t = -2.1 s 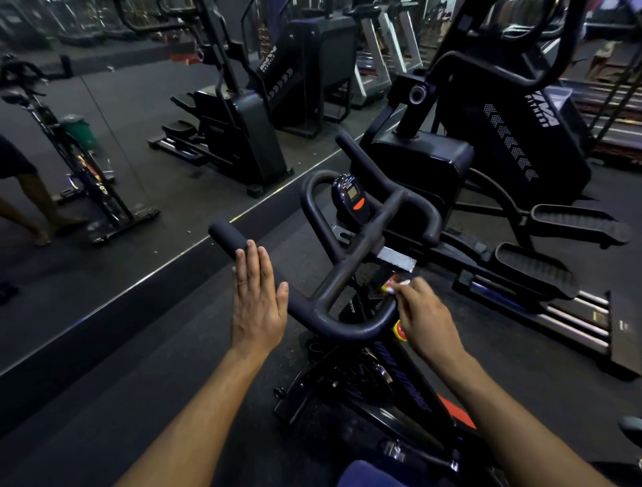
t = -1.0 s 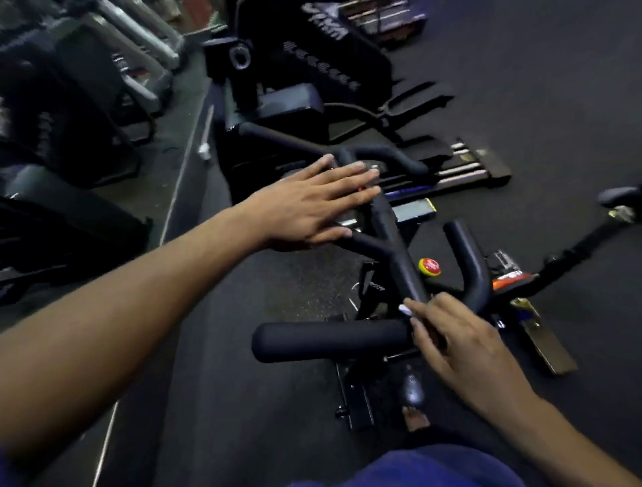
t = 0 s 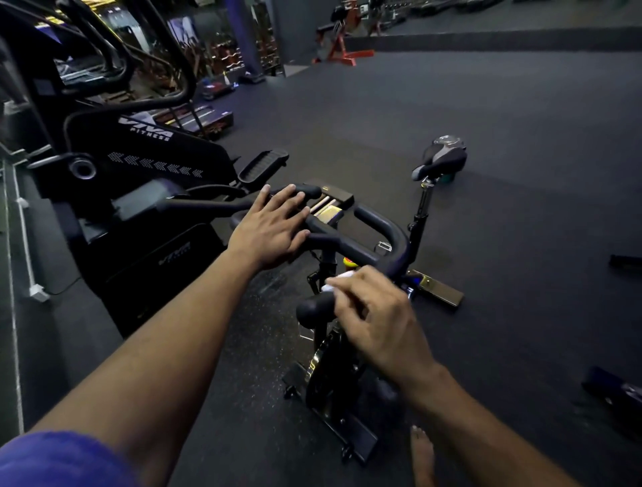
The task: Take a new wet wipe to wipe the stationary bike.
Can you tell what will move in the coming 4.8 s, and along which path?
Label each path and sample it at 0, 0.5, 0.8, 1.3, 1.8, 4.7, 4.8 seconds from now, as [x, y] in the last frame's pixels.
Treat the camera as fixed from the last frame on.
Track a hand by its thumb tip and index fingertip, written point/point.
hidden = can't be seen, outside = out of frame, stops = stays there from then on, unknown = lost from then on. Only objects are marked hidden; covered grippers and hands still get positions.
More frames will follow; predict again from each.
white wet wipe: [337, 281] [397, 251] [363, 279] [261, 343] [234, 302] hidden [387, 246]
left hand: [307, 230]/[303, 207] [305, 227]/[303, 201] [303, 225]/[304, 199] [303, 226]/[307, 198] [259, 244]/[287, 223] [316, 244]/[327, 224] [314, 245]/[328, 224]
right hand: [334, 292]/[328, 283] [399, 258]/[391, 249] [363, 277]/[353, 276] [267, 349]/[243, 340] [237, 295]/[226, 291] [387, 264]/[387, 255] [399, 253]/[398, 248]

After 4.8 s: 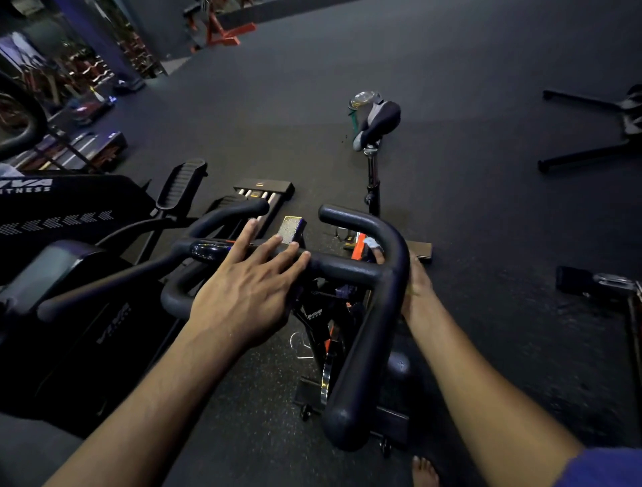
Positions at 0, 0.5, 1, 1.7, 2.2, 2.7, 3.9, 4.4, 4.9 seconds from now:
white wet wipe: [372, 244] [378, 249] [409, 291] [367, 301] [337, 393] [353, 350] [421, 453] [357, 341] [325, 284]
left hand: [294, 286]/[299, 249] [295, 286]/[298, 253] [297, 290]/[297, 257] [297, 289]/[316, 249] [295, 289]/[311, 262] [286, 296]/[299, 280] [287, 295]/[311, 265] [236, 281]/[253, 238] [241, 278]/[250, 237]
right hand: [389, 247]/[386, 242] [389, 255]/[392, 248] [397, 298]/[404, 288] [381, 305]/[372, 305] [327, 433]/[344, 390] [355, 360]/[358, 348] [424, 463]/[436, 461] unknown

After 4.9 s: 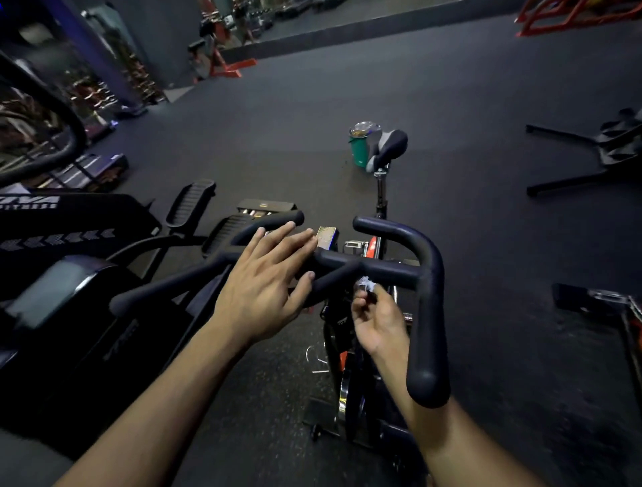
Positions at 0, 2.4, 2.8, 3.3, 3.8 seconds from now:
white wet wipe: [365, 286] [378, 318] [349, 358] [298, 357] [348, 263]
left hand: [309, 272]/[311, 238] [302, 272]/[284, 225] [290, 304]/[265, 263] [221, 375]/[217, 318] [202, 291]/[211, 249]
right hand: [370, 287]/[368, 282] [392, 310]/[379, 317] [349, 352]/[341, 351] [309, 352]/[285, 343] [358, 269]/[342, 262]

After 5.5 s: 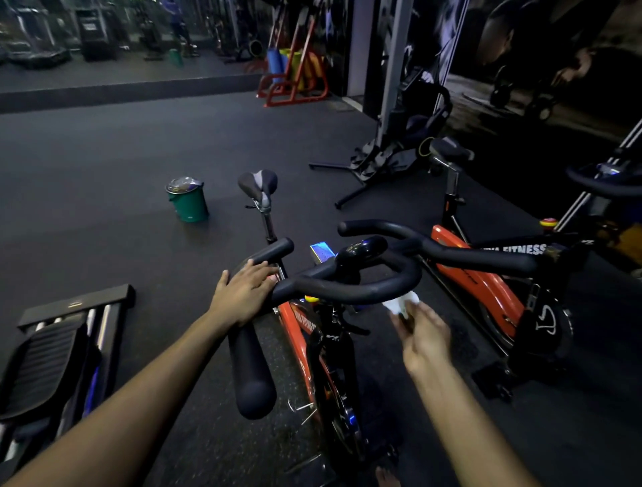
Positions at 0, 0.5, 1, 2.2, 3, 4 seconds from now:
white wet wipe: [400, 303] [404, 290] [408, 275] [308, 299] [420, 288] [319, 323]
left hand: [272, 275]/[279, 267] [273, 275]/[267, 253] [273, 274]/[266, 253] stops

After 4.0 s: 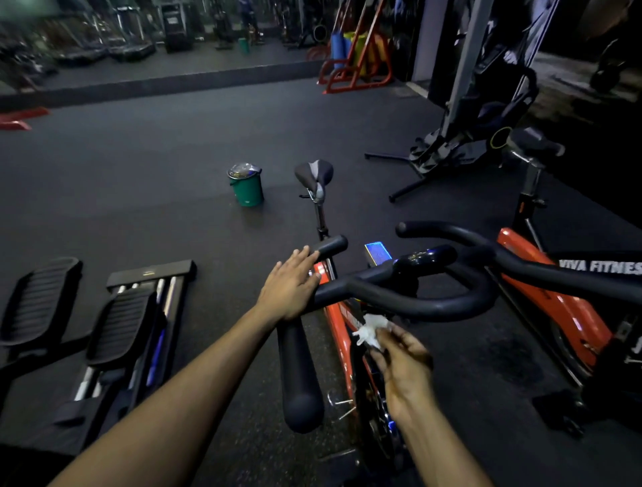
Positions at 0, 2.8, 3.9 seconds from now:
white wet wipe: [370, 330] [310, 313] [331, 291]
left hand: [317, 272]/[315, 248] [323, 249]/[349, 254] [322, 250]/[345, 256]
right hand: [376, 332]/[378, 323] [294, 299]/[324, 312] [323, 287]/[336, 290]

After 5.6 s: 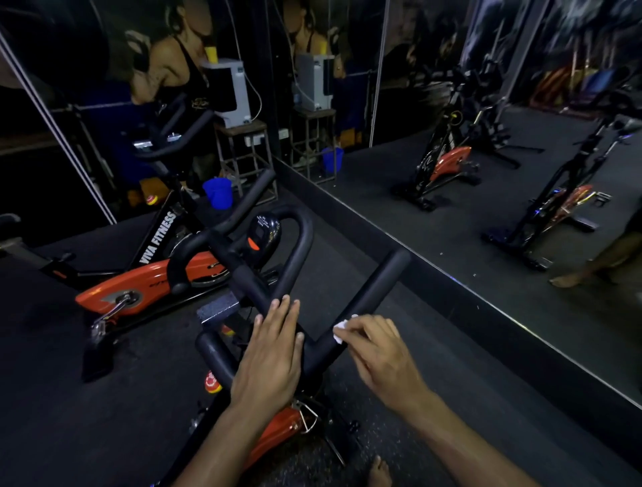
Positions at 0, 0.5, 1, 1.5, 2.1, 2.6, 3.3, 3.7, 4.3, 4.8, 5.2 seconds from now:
white wet wipe: [341, 330] [411, 257] [377, 311] [413, 259] [393, 307] [338, 317] [339, 363] [353, 341] [326, 374] [324, 379] [259, 375]
left hand: [298, 333]/[294, 299] [319, 325]/[315, 293] [313, 325]/[308, 299] [303, 341]/[286, 315] [299, 354]/[286, 320] [259, 374]/[258, 337] [269, 350]/[277, 308] [293, 296]/[302, 258] [281, 285]/[298, 255] stops
right hand: [351, 338]/[338, 325] [413, 261]/[406, 250] [375, 312]/[370, 303] [410, 267]/[413, 255] [398, 300]/[402, 293] [352, 334]/[357, 321] [338, 366]/[339, 364] [350, 347]/[352, 344] [322, 380]/[323, 376] [307, 377]/[322, 363] [247, 390]/[259, 380]

